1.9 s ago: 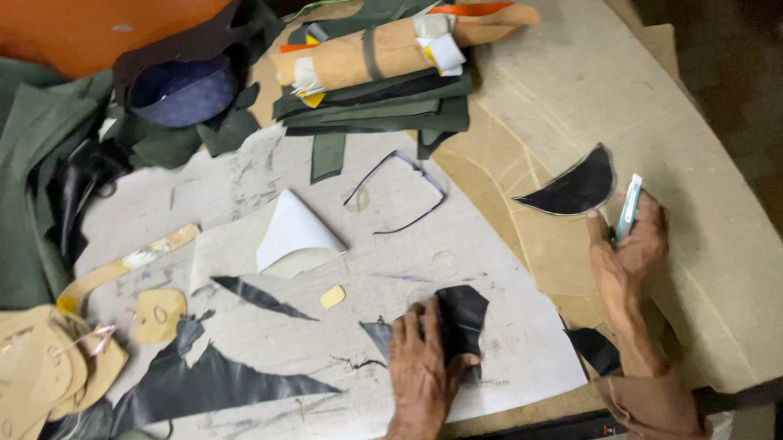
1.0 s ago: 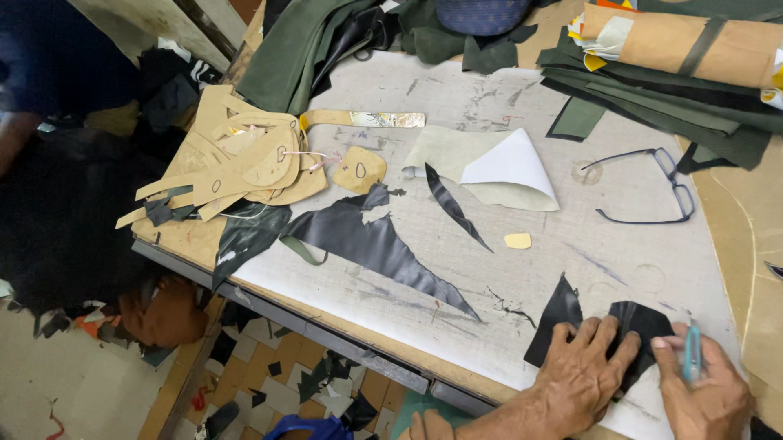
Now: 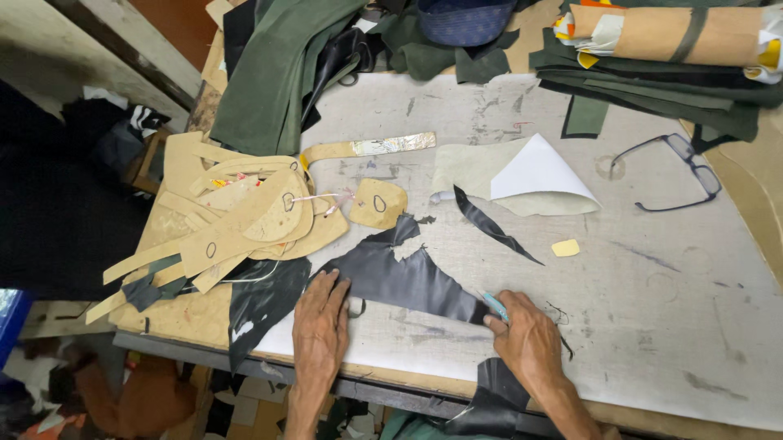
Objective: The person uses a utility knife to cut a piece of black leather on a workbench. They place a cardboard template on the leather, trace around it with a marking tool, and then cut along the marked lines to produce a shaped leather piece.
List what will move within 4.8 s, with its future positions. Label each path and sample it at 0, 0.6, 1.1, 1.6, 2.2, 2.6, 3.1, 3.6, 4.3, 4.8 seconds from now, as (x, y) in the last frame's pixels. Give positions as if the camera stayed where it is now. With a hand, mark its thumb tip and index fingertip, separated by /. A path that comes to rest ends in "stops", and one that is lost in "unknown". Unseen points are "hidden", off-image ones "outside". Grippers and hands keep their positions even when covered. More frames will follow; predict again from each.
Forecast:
teal utility knife: (495, 306) (499, 322) (733, 345) (769, 343) outside outside (684, 384) (665, 330) (677, 335) (679, 329)
jagged black leather piece: (398, 279) (412, 293) (588, 320) (623, 329) (614, 326) (614, 326) (614, 326) (624, 300) (621, 297) (673, 345)
half-moon leather piece: outside outside outside outside outside (737, 362) (595, 364) (590, 326) (603, 322) (602, 321)
left hand: (343, 303)/(344, 282) (375, 304)/(375, 287) (528, 361)/(503, 317) (543, 383)/(517, 323) outside/(455, 431) (571, 423)/(547, 380) (537, 341)/(546, 326) (539, 308)/(534, 299) (575, 334)/(555, 304) (568, 333)/(553, 304)
right hand: (487, 320)/(498, 303) (497, 336)/(500, 318) (698, 347)/(711, 343) (743, 345)/(772, 342) outside (779, 350)/(766, 339) (634, 364)/(640, 346) (633, 330)/(647, 329) (642, 333)/(654, 333) (656, 325)/(662, 324)

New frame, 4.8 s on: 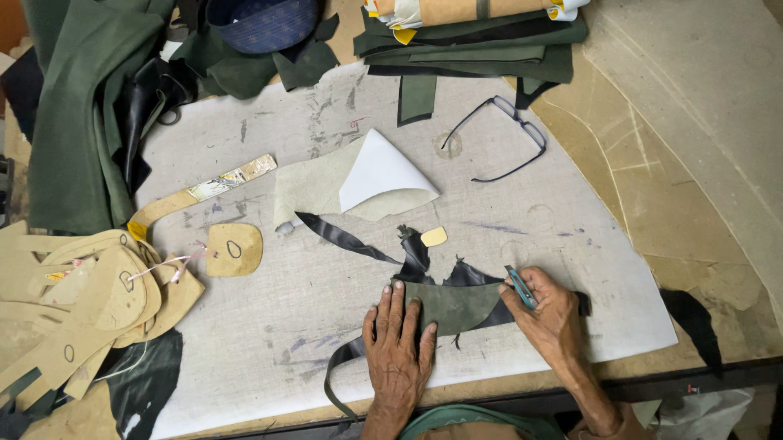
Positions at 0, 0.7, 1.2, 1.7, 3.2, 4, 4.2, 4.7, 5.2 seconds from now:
teal utility knife: (521, 287) (459, 358) (499, 382) (570, 358) (466, 309) (413, 315) (400, 314) (396, 312) (447, 311)
jagged black leather piece: (469, 276) (469, 276) (469, 276) (466, 291) (462, 276) (456, 281) (453, 280) (450, 278) (451, 273)
half-moon leather piece: (453, 307) (452, 308) (457, 308) (472, 308) (412, 309) (390, 317) (388, 315) (386, 316) (403, 310)
left hand: (432, 325)/(415, 301) (431, 327)/(414, 303) (435, 329)/(416, 305) (459, 334)/(446, 324) (363, 346)/(366, 322) (348, 357)/(323, 346) (363, 356)/(332, 352) (329, 348)/(322, 345) (360, 363)/(366, 340)
right hand: (503, 290)/(509, 286) (477, 358)/(457, 346) (502, 395)/(497, 384) (535, 364)/(550, 364) (447, 315)/(459, 300) (400, 320)/(403, 296) (383, 326)/(398, 293) (376, 330)/(392, 294) (433, 313)/(431, 294)

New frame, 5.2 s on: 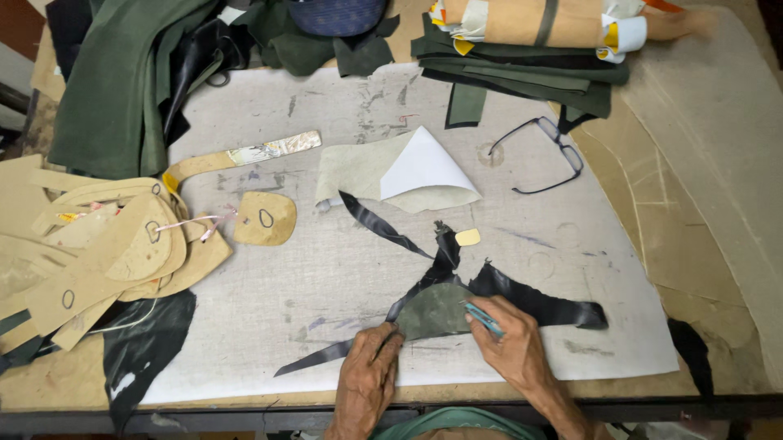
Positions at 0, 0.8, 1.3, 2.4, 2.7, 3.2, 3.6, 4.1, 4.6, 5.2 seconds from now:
teal utility knife: (485, 320) (523, 341) (521, 339) (573, 309) (558, 317) (534, 328) (518, 335) (581, 317) (532, 249) (445, 245)
jagged black leather piece: (492, 285) (503, 296) (505, 296) (503, 294) (443, 265) (445, 259) (448, 263) (448, 268) (432, 281) (420, 281)
half-moon leather piece: (433, 313) (453, 319) (455, 319) (441, 312) (439, 304) (438, 299) (443, 302) (446, 306) (445, 315) (437, 311)
triangular black leather offcut: hidden hidden hidden hidden hidden hidden (534, 294) (522, 302) (614, 178) (614, 178)
left hand: (390, 359)/(399, 336) (394, 363)/(410, 341) (394, 366)/(410, 340) (492, 325)/(473, 302) (490, 318)/(471, 294) (490, 313)/(471, 292) (493, 319)/(474, 297) (498, 324)/(478, 300) (492, 330)/(460, 301) (483, 326)/(452, 300)
right hand: (470, 320)/(470, 301) (512, 350)/(510, 325) (508, 341)/(508, 326) (568, 306)/(552, 281) (502, 299)/(488, 278) (500, 305)/(486, 281) (528, 363)/(518, 343) (567, 319)/(583, 303) (520, 263)/(514, 242) (445, 255)/(451, 244)

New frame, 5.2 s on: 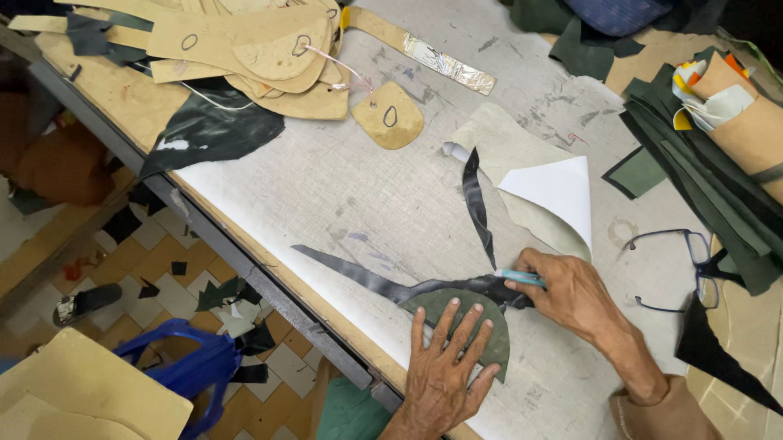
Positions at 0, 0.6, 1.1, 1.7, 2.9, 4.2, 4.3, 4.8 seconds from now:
teal utility knife: (521, 277) (502, 266) (484, 256) (538, 269) hidden (508, 344) (516, 346) hidden
jagged black leather piece: (471, 286) (424, 287) (401, 283) (422, 288) (486, 287) hidden hidden hidden
half-moon leather piece: (465, 323) (467, 319) (471, 338) (462, 314) (466, 319) (482, 338) (485, 344) (479, 338)
left hand: (495, 371)/(488, 326) (497, 375)/(490, 328) (498, 370)/(491, 335) (501, 370)/(492, 336) (498, 371)/(490, 332) (456, 342)/(479, 323) (447, 332)/(474, 323) (425, 316)/(465, 331)
right hand: (513, 285)/(526, 281) (520, 290)/(473, 264) (436, 305)/(415, 288) (468, 300)/(455, 284) (536, 376)/(520, 331) (501, 362)/(504, 344) (505, 368)/(505, 351) (470, 385)/(459, 349)

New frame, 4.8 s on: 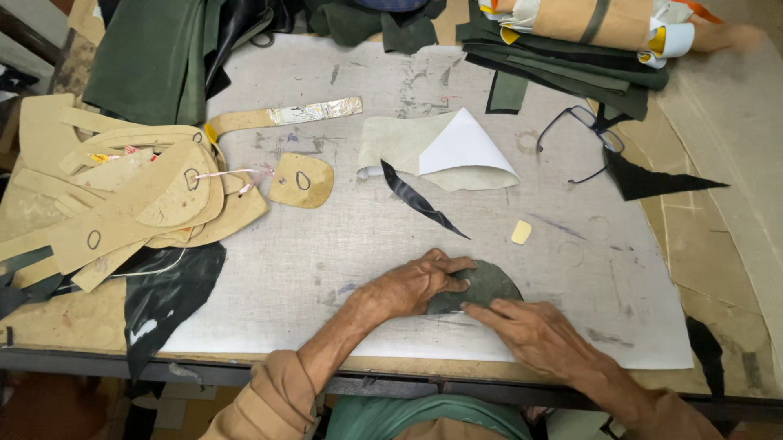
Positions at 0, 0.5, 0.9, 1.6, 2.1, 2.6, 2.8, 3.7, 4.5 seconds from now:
teal utility knife: hidden hidden hidden (598, 338) (573, 309) (586, 268) (573, 269) (585, 260) (596, 252)
half-moon leather piece: (481, 286) (487, 283) (481, 278) (477, 293) (469, 281) (509, 228) (530, 66) (554, 56) (554, 56)
folded white leather piece: (440, 152) (440, 152) (440, 152) (440, 152) (440, 152) (440, 152) (440, 152) (440, 152) (411, 45)
narrow black leather strip: (418, 200) (418, 200) (418, 200) (418, 200) (418, 200) (418, 200) (418, 200) (418, 200) (389, 85)
left hand: (431, 300)/(468, 289) (433, 306)/(467, 282) (440, 285)/(466, 275) (443, 301)/(469, 295) (481, 312)/(472, 280) (541, 227)/(534, 218) (565, 97)/(555, 80) (387, 274)/(387, 255) (369, 61)/(369, 43)
right hand: (500, 326)/(474, 306) (460, 326)/(424, 310) (477, 327)/(436, 304) (617, 349)/(576, 320) (519, 312)/(485, 289) (604, 280)/(598, 268) (591, 284)/(589, 271) (598, 269)/(593, 260) (602, 268)/(606, 263)

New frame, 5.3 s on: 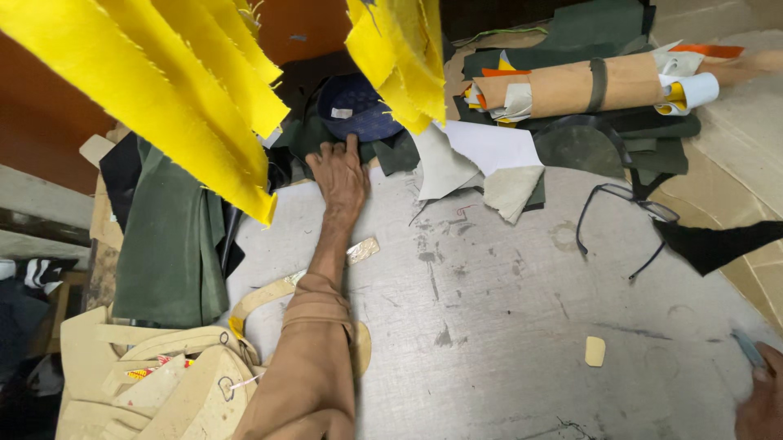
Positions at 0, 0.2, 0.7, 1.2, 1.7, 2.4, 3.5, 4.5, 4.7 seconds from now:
teal utility knife: (749, 350) (750, 351) (743, 347) outside outside (619, 388) (739, 355) (738, 361) (749, 359)
small yellow template: (595, 351) (595, 351) (595, 351) (595, 351) (595, 351) (595, 351) (706, 350) (740, 344) (754, 333)
L-shaped black leather piece: (391, 153) (392, 156) (365, 160) (499, 396) (545, 402) (525, 409) (537, 395) stops
rounded cardboard template: (361, 348) (361, 348) (361, 348) (361, 348) (361, 348) (361, 348) (352, 341) (422, 425) (458, 425)
bundle of cardboard patterns: (171, 385) (171, 385) (171, 385) (171, 385) (171, 385) (171, 385) (171, 385) (216, 419) (247, 416)
left hand: (366, 168)/(353, 142) (368, 166)/(377, 142) (339, 141)/(332, 149) outside/(457, 366) outside (478, 422)/(428, 392) (345, 375)/(321, 305) (408, 406)/(409, 403) (444, 402)/(446, 402)
right hand: (759, 363)/(753, 352) (753, 360)/(749, 351) (757, 369)/(757, 356) outside/(561, 369) outside/(625, 427) (612, 392)/(609, 371) (718, 344)/(724, 342) (712, 360)/(736, 340) (735, 349)/(760, 339)

